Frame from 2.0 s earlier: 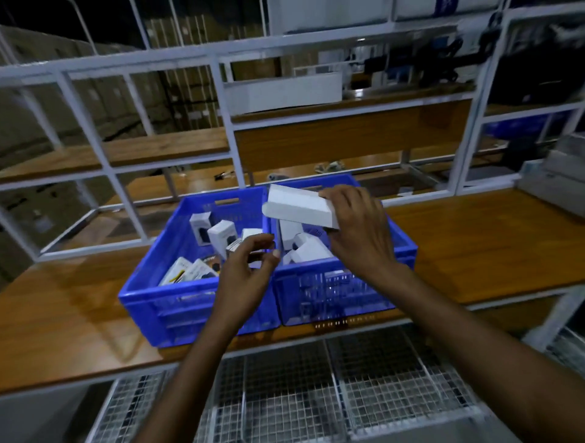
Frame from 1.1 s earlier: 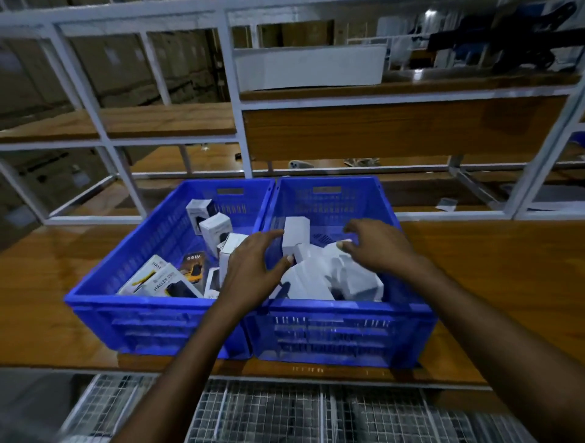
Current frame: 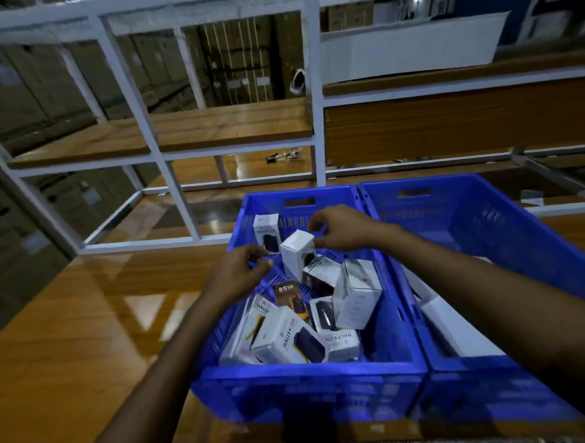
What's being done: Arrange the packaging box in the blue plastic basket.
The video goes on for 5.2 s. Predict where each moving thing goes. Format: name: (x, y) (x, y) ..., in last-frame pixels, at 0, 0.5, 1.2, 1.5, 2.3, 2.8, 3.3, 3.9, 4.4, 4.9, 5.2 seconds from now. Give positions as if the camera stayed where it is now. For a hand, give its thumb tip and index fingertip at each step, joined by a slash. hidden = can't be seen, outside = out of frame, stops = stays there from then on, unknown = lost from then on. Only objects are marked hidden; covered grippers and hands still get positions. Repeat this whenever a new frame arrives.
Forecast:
white Halley charger box: (297, 254) (294, 245) (275, 240) (273, 235) (268, 237) (264, 236) (258, 232) stops
white Halley charger box: (290, 300) (290, 300) (290, 300) (290, 300) (290, 300) (296, 306) (281, 277) (277, 274) (262, 246) stops
left hand: (270, 265)/(267, 258) (296, 260)/(289, 246) (271, 249)/(266, 238) (270, 251)/(265, 241) (265, 256)/(258, 229) (265, 266)/(267, 247) (272, 274)/(273, 266) (265, 270)/(268, 256) (262, 259)/(259, 243) (262, 265)/(260, 254) (260, 267)/(256, 249)
right hand: (313, 245)/(312, 230) (299, 264)/(305, 237) (277, 247)/(282, 239) (271, 239)/(284, 232) (275, 266)/(286, 262) (273, 293)/(284, 291) (283, 260)/(286, 257) (286, 273)/(279, 258) (267, 255)/(265, 241) (280, 247)/(287, 247) (280, 260)/(287, 255)

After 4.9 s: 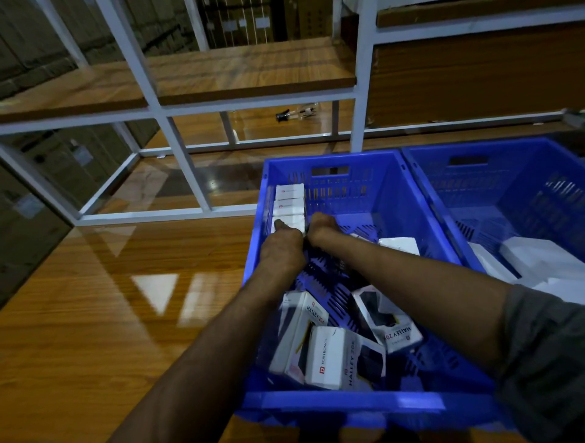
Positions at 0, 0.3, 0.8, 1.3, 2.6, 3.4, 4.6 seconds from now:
white Halley charger box: (360, 266) (360, 266) (355, 256) (357, 230) (353, 209) (327, 198) (332, 191)
left hand: (293, 249)/(288, 234) (290, 251)/(283, 228) (310, 245)/(317, 217) (343, 228)/(337, 241) (350, 209)/(331, 186) (316, 212)/(315, 201) (371, 267)/(371, 254)
right hand: (309, 226)/(315, 224) (310, 240)/(317, 235) (345, 267)/(349, 231) (352, 245)/(356, 224) (352, 216)/(346, 181) (332, 204)/(334, 184) (386, 252)/(385, 242)

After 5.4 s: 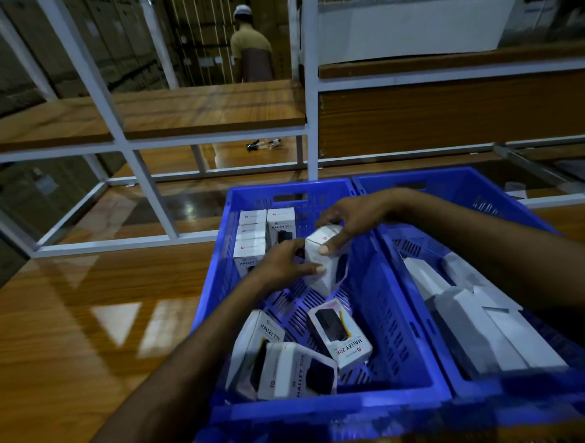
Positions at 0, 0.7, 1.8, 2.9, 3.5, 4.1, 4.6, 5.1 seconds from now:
white Halley charger box: (327, 259) (294, 239) (284, 240) (278, 229) stops
white Halley charger box: (298, 373) (298, 373) (298, 373) (307, 263) (309, 246) (289, 254) (288, 259) (282, 259)
left hand: (323, 267)/(319, 252) (286, 248)/(280, 233) (269, 248)/(272, 230) (314, 267)/(305, 266) (313, 258)/(296, 235) (295, 237)/(281, 225) (280, 267)/(276, 237) (270, 262)/(268, 236)
right hand: (327, 254)/(317, 237) (299, 249)/(301, 218) (290, 249)/(301, 226) (320, 231)/(320, 248) (329, 229)/(319, 243) (302, 249)/(297, 206) (298, 267)/(295, 232) (295, 267)/(297, 235)

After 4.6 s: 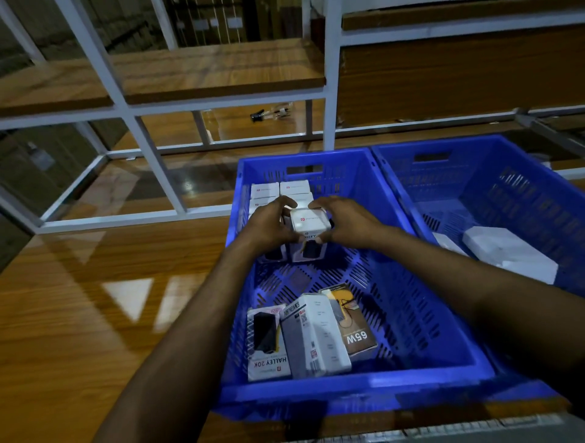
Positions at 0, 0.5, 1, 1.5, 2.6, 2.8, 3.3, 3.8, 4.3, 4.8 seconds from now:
white Halley charger box: (315, 335) (315, 335) (315, 335) (315, 335) (341, 226) (341, 215) (327, 208) (345, 194) (349, 185) (335, 181)
left hand: (298, 242)/(294, 211) (287, 237)/(284, 210) (278, 229)/(282, 210) (293, 238)/(283, 205) (338, 218)/(335, 200) (325, 203)/(325, 186) (314, 176)/(336, 185) (329, 180)/(322, 157) (328, 190)/(328, 163) (317, 187)/(318, 169)
right hand: (318, 242)/(313, 205) (313, 242)/(314, 209) (307, 241)/(310, 230) (286, 260)/(314, 269) (351, 184)/(343, 196) (363, 181)/(345, 185) (329, 175)/(330, 180) (338, 178)/(337, 169) (347, 190)/(340, 163) (340, 190)/(334, 170)

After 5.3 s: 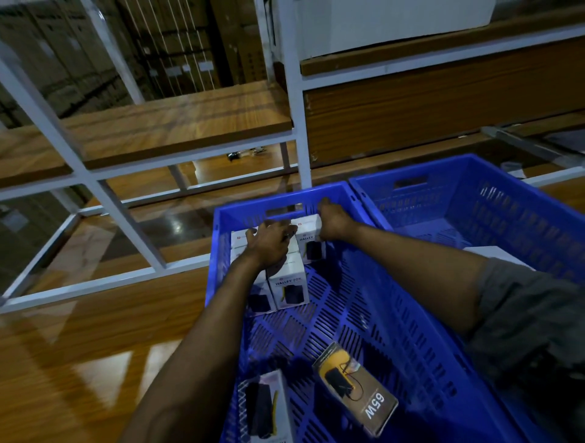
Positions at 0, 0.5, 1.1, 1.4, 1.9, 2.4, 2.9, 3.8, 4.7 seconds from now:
white Halley charger box: (356, 388) (356, 388) (356, 388) (362, 393) (335, 290) (323, 270) (323, 282) (351, 302) (330, 256)
left hand: (288, 235)/(295, 228) (289, 252)/(287, 257) (311, 377)/(300, 362) (324, 384)/(318, 372) (337, 316)/(335, 323) (298, 260)/(287, 252) (278, 254)/(300, 259) (333, 283)/(323, 258) (323, 264)/(323, 256)
right hand: (320, 238)/(324, 212) (316, 246)/(323, 236) (338, 320)/(356, 307) (329, 406)/(342, 379) (334, 272)/(326, 269) (333, 281)/(339, 240) (337, 270)/(319, 260) (334, 254)/(319, 262) (339, 253)/(326, 235)

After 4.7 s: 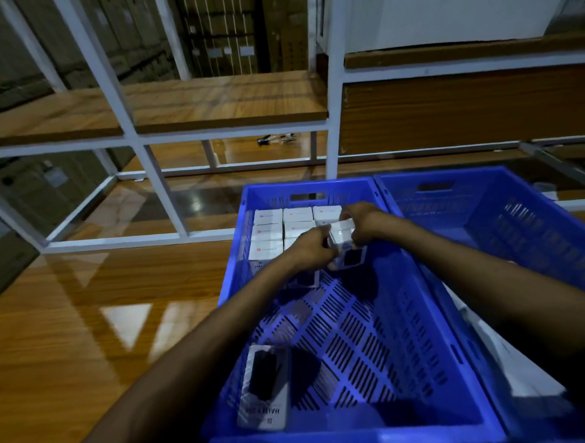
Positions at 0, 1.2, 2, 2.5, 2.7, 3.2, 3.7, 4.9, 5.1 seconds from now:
white Halley charger box: (345, 244) (333, 235) (332, 238) (336, 243) stops
white Halley charger box: (265, 385) (265, 385) (265, 385) (265, 385) (265, 385) (276, 379) (334, 246) (346, 265) (341, 263)
left hand: (337, 250)/(338, 243) (322, 239)/(314, 234) (316, 270)/(304, 237) (322, 224)/(301, 228) (297, 268)/(284, 266) (280, 296)/(280, 299) (305, 233)/(298, 240) (333, 269)/(328, 237) (335, 268)/(326, 236)
right hand: (353, 243)/(343, 225) (337, 245)/(333, 240) (331, 254)/(337, 239) (287, 322)/(300, 312) (270, 348)/(281, 345) (279, 362)/(288, 346) (342, 247)/(343, 252) (363, 275)/(351, 242) (361, 272)/(352, 244)

